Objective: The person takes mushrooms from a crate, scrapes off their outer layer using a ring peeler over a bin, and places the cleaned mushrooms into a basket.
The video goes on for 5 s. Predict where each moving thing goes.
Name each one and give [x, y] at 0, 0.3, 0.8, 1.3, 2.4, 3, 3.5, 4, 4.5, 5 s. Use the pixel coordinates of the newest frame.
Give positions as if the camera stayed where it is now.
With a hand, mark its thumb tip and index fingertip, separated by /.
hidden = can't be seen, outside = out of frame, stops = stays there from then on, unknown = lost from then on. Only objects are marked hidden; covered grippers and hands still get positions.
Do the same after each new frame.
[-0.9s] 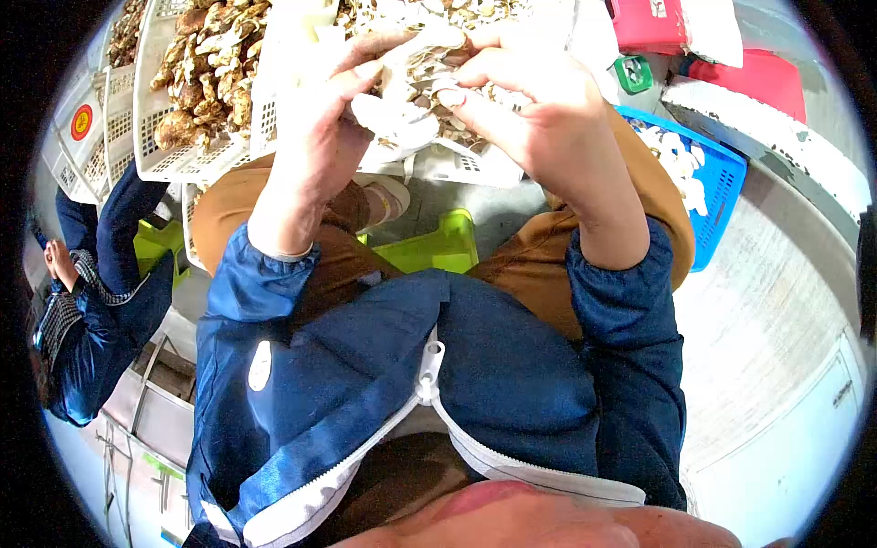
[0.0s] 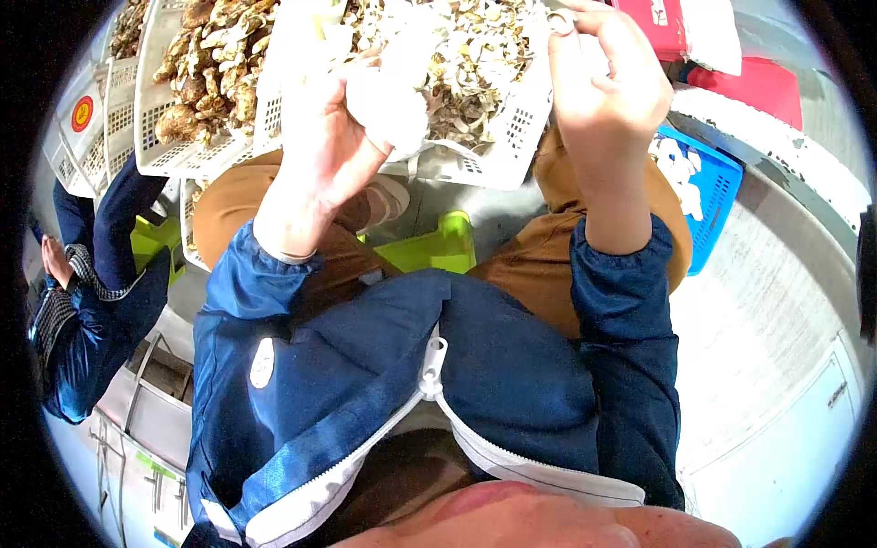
partly peeled white mushroom: [393, 90] [400, 83] [417, 115] [418, 116] [417, 108] [420, 102] [427, 95] [416, 71] [425, 100] [428, 102]
metal ring peeler: [562, 21] [491, 50] [478, 124] [449, 127] [486, 69] [451, 98] [474, 77] [496, 61] [443, 96] [460, 84]
left hand: [348, 68]/[392, 51] [345, 57]/[383, 37] [416, 140]/[445, 55] [426, 146]/[439, 66] [432, 139]/[439, 61] [432, 135]/[437, 59] [435, 133]/[439, 60] [415, 113]/[402, 11] [417, 130]/[439, 39] [415, 128]/[452, 41]
right hand: [548, 26]/[559, 22] [511, 57]/[511, 48] [498, 125]/[494, 111] [461, 116]/[458, 103] [498, 73]/[496, 62] [462, 106]/[465, 93] [488, 80]/[493, 73] [504, 70]/[510, 63] [454, 105]/[467, 99] [472, 89]/[469, 78]

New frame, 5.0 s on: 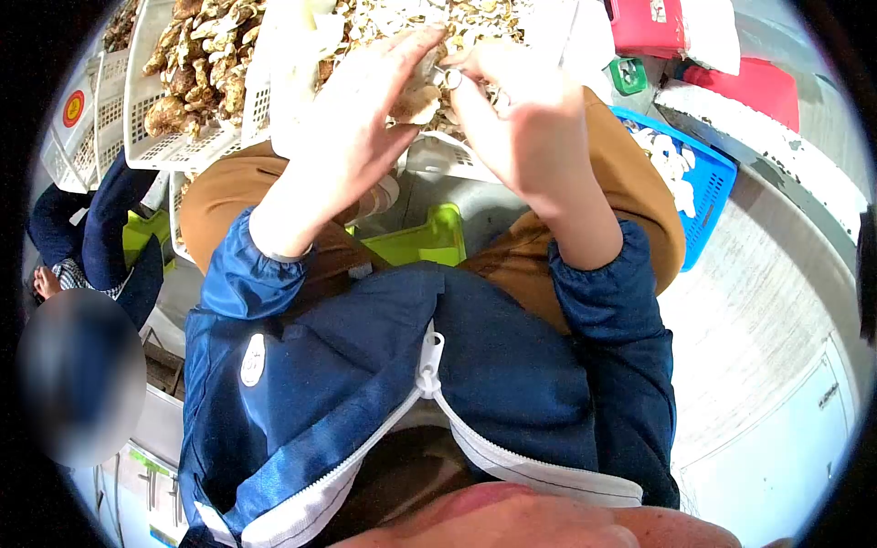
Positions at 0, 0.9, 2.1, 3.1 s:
partly peeled white mushroom: [418, 93] [423, 92] [438, 93] [361, 16]
metal ring peeler: [451, 74] [439, 87] [531, 34] [463, 54]
left hand: [404, 119]/[444, 31] [406, 110]/[450, 24] [418, 133]/[453, 38] [272, 24]/outside
right hand: [464, 80]/[460, 68] [453, 94]/[466, 90] [528, 48]/[535, 51] [464, 60]/[478, 54]

